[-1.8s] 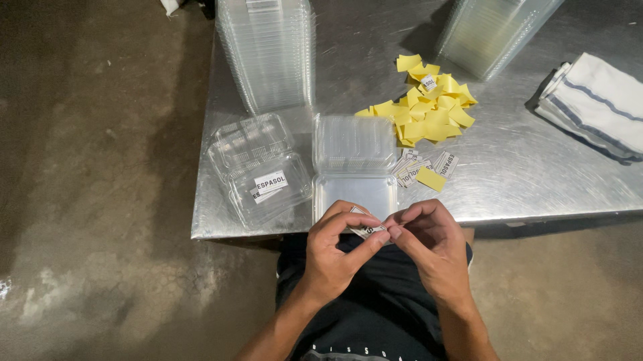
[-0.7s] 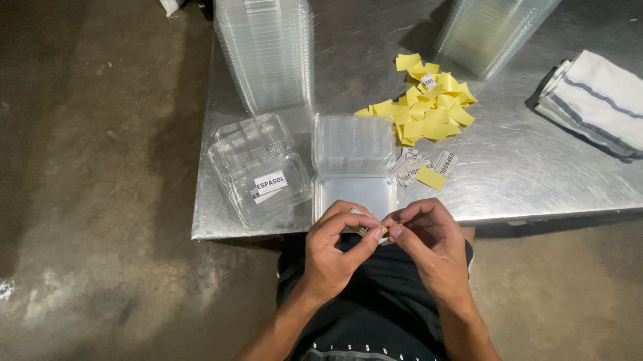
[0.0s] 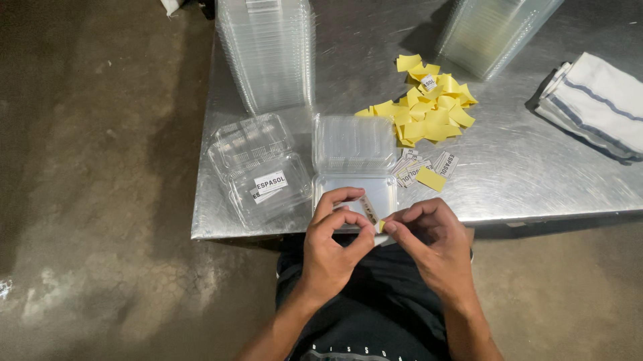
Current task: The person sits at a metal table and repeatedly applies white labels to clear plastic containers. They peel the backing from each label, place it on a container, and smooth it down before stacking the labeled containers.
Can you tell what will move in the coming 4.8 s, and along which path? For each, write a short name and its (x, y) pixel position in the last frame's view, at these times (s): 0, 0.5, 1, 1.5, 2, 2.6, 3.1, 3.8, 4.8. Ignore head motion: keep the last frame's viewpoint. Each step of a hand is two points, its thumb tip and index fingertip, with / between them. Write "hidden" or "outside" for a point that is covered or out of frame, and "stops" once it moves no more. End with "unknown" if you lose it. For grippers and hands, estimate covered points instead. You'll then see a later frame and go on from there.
white ESPASOL label: (368, 212) (342, 201) (350, 200) (364, 202) (364, 204) (360, 199) (360, 199) (359, 201) (354, 181)
left hand: (371, 233)/(369, 229) (330, 208)/(332, 209) (353, 210)/(337, 194) (353, 208)/(347, 201) (353, 208)/(348, 204) (351, 198)/(343, 201) (350, 199)/(341, 201) (340, 196)/(313, 183) (377, 215)/(371, 183)
right hand: (395, 225)/(408, 217) (430, 160)/(433, 145) (364, 222)/(374, 207) (380, 206)/(391, 194) (381, 204)/(390, 201) (374, 190)/(382, 191) (371, 189)/(380, 191) (388, 190)/(401, 183) (418, 211)/(415, 191)

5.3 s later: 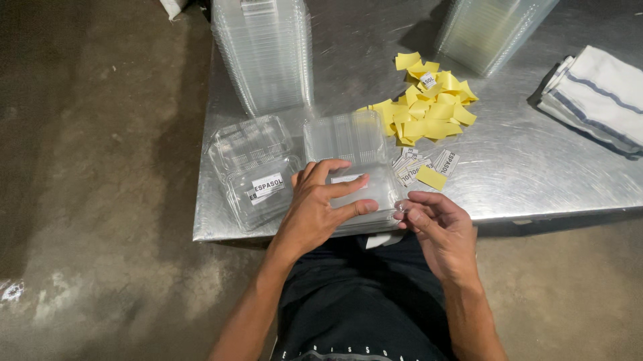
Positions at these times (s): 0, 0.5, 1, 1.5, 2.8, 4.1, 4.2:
clear plastic clamshell container: (350, 168) (349, 168) (343, 164) (244, 141) (246, 174) stops
white ESPASOL label: (347, 182) (346, 180) (299, 170) (250, 160) (251, 192) stops
white ESPASOL label: hidden hidden hidden hidden (428, 174) (372, 221) (371, 221)
left hand: (373, 213)/(365, 184) (374, 211)/(365, 185) (366, 198)/(361, 177) (286, 188)/(261, 136) (337, 232)/(319, 194) (372, 227)/(373, 217) (369, 226)/(371, 217)
right hand: (413, 211)/(411, 195) (414, 209)/(414, 195) (408, 213)/(417, 211) (414, 217)/(413, 205) (431, 183)/(442, 172) (401, 227)/(401, 213) (398, 229)/(401, 215)

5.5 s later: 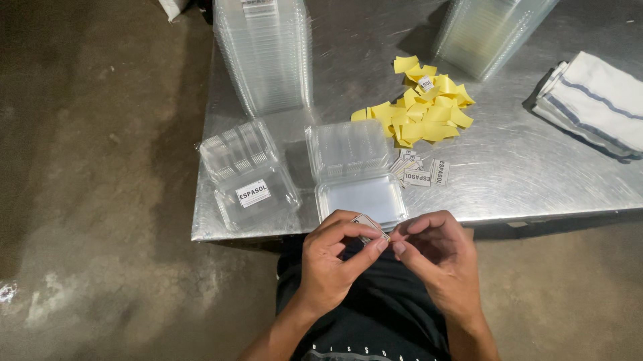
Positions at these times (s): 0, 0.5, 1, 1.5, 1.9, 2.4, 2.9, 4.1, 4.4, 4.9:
white ESPASOL label: (370, 228) (376, 216) (365, 220) (346, 204) (352, 213) (360, 210) (357, 207) (354, 209) stops
yellow label backing: hidden hidden (409, 164) (406, 144) stops
left hand: (380, 245)/(378, 235) (382, 245)/(378, 235) (350, 227)/(351, 226) (343, 217)/(339, 198) (357, 230)/(333, 199) (346, 216)/(339, 217) (347, 215)/(339, 216) (348, 215)/(334, 212) (340, 204)/(313, 192) (337, 207)/(311, 195)
right hand: (400, 243)/(412, 230) (396, 237)/(410, 227) (427, 168)/(437, 160) (388, 214)/(393, 196) (372, 225)/(378, 215) (374, 203)/(383, 205) (367, 202)/(378, 201) (364, 204)/(380, 201) (370, 194)/(390, 193) (383, 201)/(399, 188)

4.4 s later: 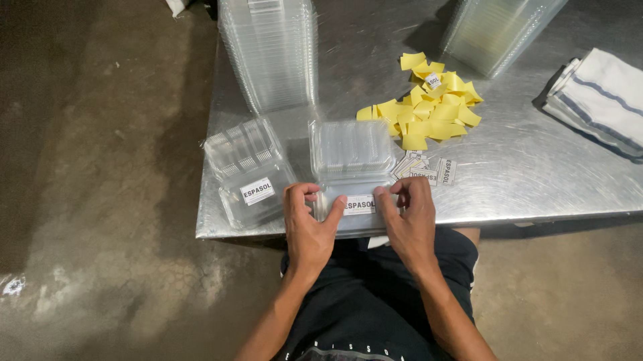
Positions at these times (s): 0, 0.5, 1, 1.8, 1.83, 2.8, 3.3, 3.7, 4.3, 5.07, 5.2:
clear plastic clamshell container: (354, 178) (356, 181) (357, 180) (250, 168) stops
white ESPASOL label: (360, 205) (363, 208) (361, 212) (255, 185) stops
white ESPASOL label: hidden hidden hidden (420, 172) (421, 171) (395, 200) (383, 214) (368, 202) (372, 215) (366, 210) (372, 203)
left hand: (344, 200)/(317, 189) (341, 203)/(315, 191) (335, 202)/(314, 189) (227, 182)/(215, 187) (228, 182)/(215, 187) (330, 206)/(323, 190) (378, 232)/(382, 223) (373, 219)/(373, 208) (380, 228)/(380, 219) stops
right hand: (375, 191)/(395, 190) (387, 198)/(403, 185) (414, 197)/(408, 184) (431, 180)/(438, 177) (432, 180)/(438, 177) (413, 201)/(413, 191) (399, 203)/(399, 192) (391, 218)/(397, 206) (393, 225)/(408, 215) (395, 225)/(412, 218) (397, 223)/(414, 219)

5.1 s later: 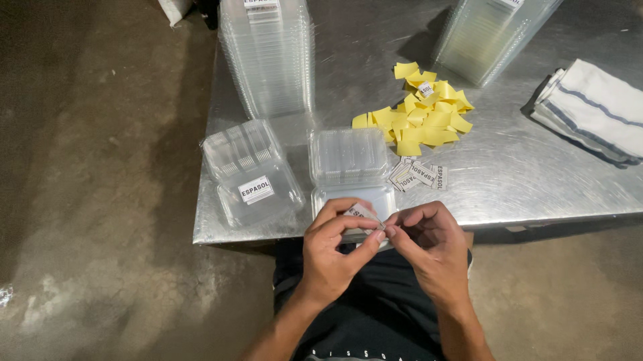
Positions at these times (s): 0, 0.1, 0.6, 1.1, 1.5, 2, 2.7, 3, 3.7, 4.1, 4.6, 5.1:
white ESPASOL label: (364, 216) (369, 208) (362, 215) (349, 211) (347, 201) (366, 210) (360, 213) stops
yellow label backing: hidden hidden (381, 208) (404, 175) (396, 161) stops
left hand: (380, 236)/(376, 224) (380, 234)/(377, 224) (349, 215)/(353, 217) (334, 209)/(340, 213) (358, 211)/(338, 195) (353, 219)/(345, 214) (352, 221)/(345, 220) (349, 221)/(342, 220) (345, 220)/(339, 220) (346, 221)/(337, 223) (345, 216)/(326, 210) (339, 210)/(314, 197)
right hand: (392, 229)/(407, 222) (394, 227)/(410, 224) (432, 170)/(437, 167) (413, 176)/(414, 166) (368, 224)/(377, 208) (381, 214)/(386, 213) (373, 218)/(383, 215) (375, 216)/(381, 214) (367, 208)/(378, 206) (366, 208)/(377, 207) (364, 207)/(391, 198) (381, 201)/(399, 192)

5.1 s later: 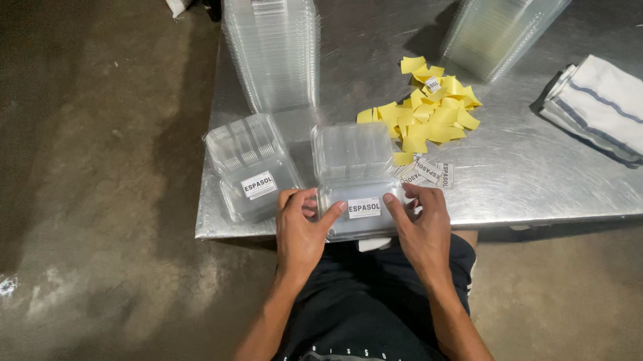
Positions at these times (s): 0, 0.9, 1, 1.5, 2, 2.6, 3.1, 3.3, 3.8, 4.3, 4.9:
clear plastic clamshell container: (357, 182) (270, 160) (245, 148) (253, 165) stops
white ESPASOL label: (364, 208) (277, 179) (258, 178) stops
white ESPASOL label: (428, 169) (428, 169) (428, 169) (414, 186) (390, 219) (360, 204) (364, 212) (370, 216) (368, 217) (369, 208) (362, 206)
left hand: (344, 206)/(317, 192) (248, 179)/(228, 163) (228, 174)/(208, 166) (284, 187)/(270, 173) (377, 232)/(379, 223) (367, 221)/(366, 213) (376, 228)/(377, 220) (380, 234)/(382, 226) (381, 235)/(379, 223) (381, 231)/(380, 224) (352, 214)/(351, 205)
right hand: (386, 198)/(405, 188) (439, 173)/(444, 164) (434, 175)/(443, 162) (425, 190)/(427, 186) (409, 203)/(403, 194) (392, 223)/(393, 211) (392, 227)/(398, 215) (393, 229)/(404, 215) (399, 231)/(411, 220) (394, 227)/(409, 218) (440, 168)/(447, 153)

